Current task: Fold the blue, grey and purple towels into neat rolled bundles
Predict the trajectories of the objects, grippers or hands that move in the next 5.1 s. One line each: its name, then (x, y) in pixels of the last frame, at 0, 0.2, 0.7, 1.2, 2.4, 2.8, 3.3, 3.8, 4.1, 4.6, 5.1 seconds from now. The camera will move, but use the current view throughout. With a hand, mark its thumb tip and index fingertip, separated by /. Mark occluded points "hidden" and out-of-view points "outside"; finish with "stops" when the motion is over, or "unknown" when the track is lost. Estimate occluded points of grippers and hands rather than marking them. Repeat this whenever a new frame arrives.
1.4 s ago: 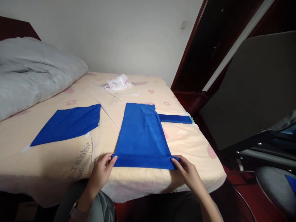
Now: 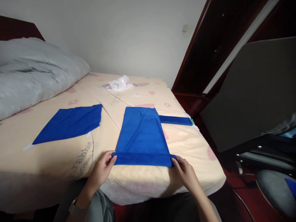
blue towel: (142, 136) (142, 138) (142, 138) (143, 134) (142, 142) (141, 143) (141, 134) (141, 135) (142, 143) (142, 141) (140, 141)
left hand: (116, 156)/(116, 154) (116, 159)/(115, 155) (113, 170)/(123, 161) (116, 158)/(119, 153) (116, 155)/(113, 156) (117, 171)/(118, 161) (118, 147)/(115, 146) (120, 144)/(113, 151) (119, 151)/(113, 155) (112, 160)/(120, 153) (117, 148)/(109, 158)
right hand: (172, 158)/(170, 156) (170, 160)/(170, 156) (171, 171)/(164, 160) (171, 156)/(169, 153) (169, 157)/(168, 157) (170, 172)/(166, 162) (168, 147)/(168, 146) (163, 144)/(167, 143) (166, 155)/(169, 157) (168, 163)/(166, 157) (169, 148)/(168, 147)

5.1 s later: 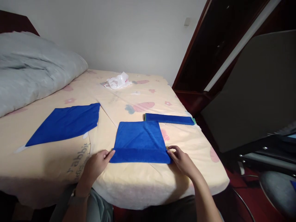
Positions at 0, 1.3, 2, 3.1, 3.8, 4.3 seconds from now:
blue towel: (140, 142) (140, 139) (139, 136) (138, 141) (139, 131) (152, 125)
left hand: (115, 151)/(106, 162) (113, 154)/(114, 146) (116, 141)/(113, 140) (115, 142)/(114, 139) (120, 131)/(116, 135) (131, 123)/(127, 125)
right hand: (169, 150)/(168, 149) (167, 150)/(166, 146) (164, 142)/(166, 138) (165, 141)/(165, 135) (160, 131)/(160, 130) (177, 122)/(179, 120)

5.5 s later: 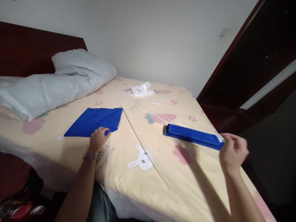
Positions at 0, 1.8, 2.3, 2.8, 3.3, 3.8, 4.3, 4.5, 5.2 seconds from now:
blue towel: (96, 121) (156, 217) (169, 45) (134, 147) (136, 153) (133, 153) (133, 152) (132, 152) (132, 143)
left hand: (110, 134)/(109, 132) (136, 73)/(132, 81) outside/(121, 27) (108, 169)/(107, 174) (112, 171)/(107, 175) (108, 185)/(93, 195) (105, 184)/(99, 186) (104, 184)/(106, 187) (104, 172)/(102, 175)
right hand: (229, 138)/(222, 135) (223, 97)/(232, 110) (232, 45)/(224, 52) (168, 178)/(166, 182) (170, 171)/(173, 179) (168, 185)/(175, 193) (168, 182)/(173, 186) (165, 201)/(163, 189) (167, 169)/(166, 171)

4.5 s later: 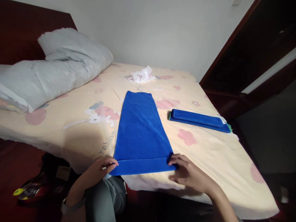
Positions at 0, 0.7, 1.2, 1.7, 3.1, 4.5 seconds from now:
blue towel: (141, 134) (140, 126) (141, 127) (140, 128) (140, 126) (141, 129)
left hand: (115, 164)/(117, 167) (114, 154)/(112, 157) (115, 154)/(111, 158) (114, 161)/(120, 157) (115, 147)/(112, 150) (117, 151)/(116, 156)
right hand: (173, 174)/(170, 166) (174, 149)/(172, 150) (172, 150)/(171, 148) (170, 160)/(165, 152) (170, 143)/(171, 144) (173, 145)/(170, 147)

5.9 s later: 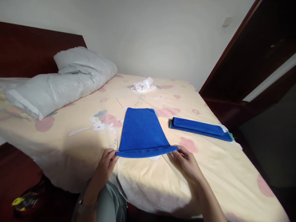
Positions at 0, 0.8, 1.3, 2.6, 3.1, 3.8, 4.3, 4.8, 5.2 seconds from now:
blue towel: (143, 133) (146, 137) (147, 141) (146, 142) (146, 142) (149, 146) (148, 139) (149, 147) (149, 147)
left hand: (117, 156)/(119, 152) (124, 154)/(122, 160) (125, 157)/(124, 160) (126, 157)/(122, 163) (126, 154)/(122, 163) (120, 163)/(126, 160) (125, 156)/(125, 153) (128, 157)/(126, 163) (126, 154)/(122, 154)
right hand: (175, 150)/(171, 149) (175, 149)/(172, 149) (177, 152)/(173, 151) (173, 154)/(171, 153) (176, 150)/(173, 149) (179, 162)/(176, 150) (178, 148)/(175, 144) (178, 151)/(174, 151) (178, 149)/(175, 144)

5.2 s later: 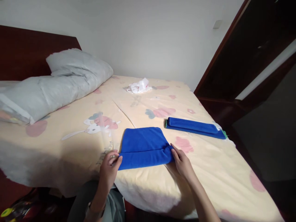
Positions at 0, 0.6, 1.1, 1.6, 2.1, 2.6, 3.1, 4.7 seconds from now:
blue towel: (145, 148) (146, 153) (147, 153) (148, 153) (148, 156) (151, 158) (151, 161) (191, 122)
left hand: (121, 157)/(117, 157) (117, 168)/(125, 161) (121, 158)/(123, 160) (123, 160)/(119, 151) (125, 165)/(125, 154) (122, 157)/(125, 155) (123, 173)/(129, 164) (175, 116)/(170, 117)
right hand: (173, 149)/(170, 144) (175, 164)/(172, 150) (177, 148)/(173, 150) (178, 149)/(175, 146) (176, 149)/(175, 149) (179, 151)/(183, 156) (181, 167)/(177, 157) (214, 121)/(215, 123)

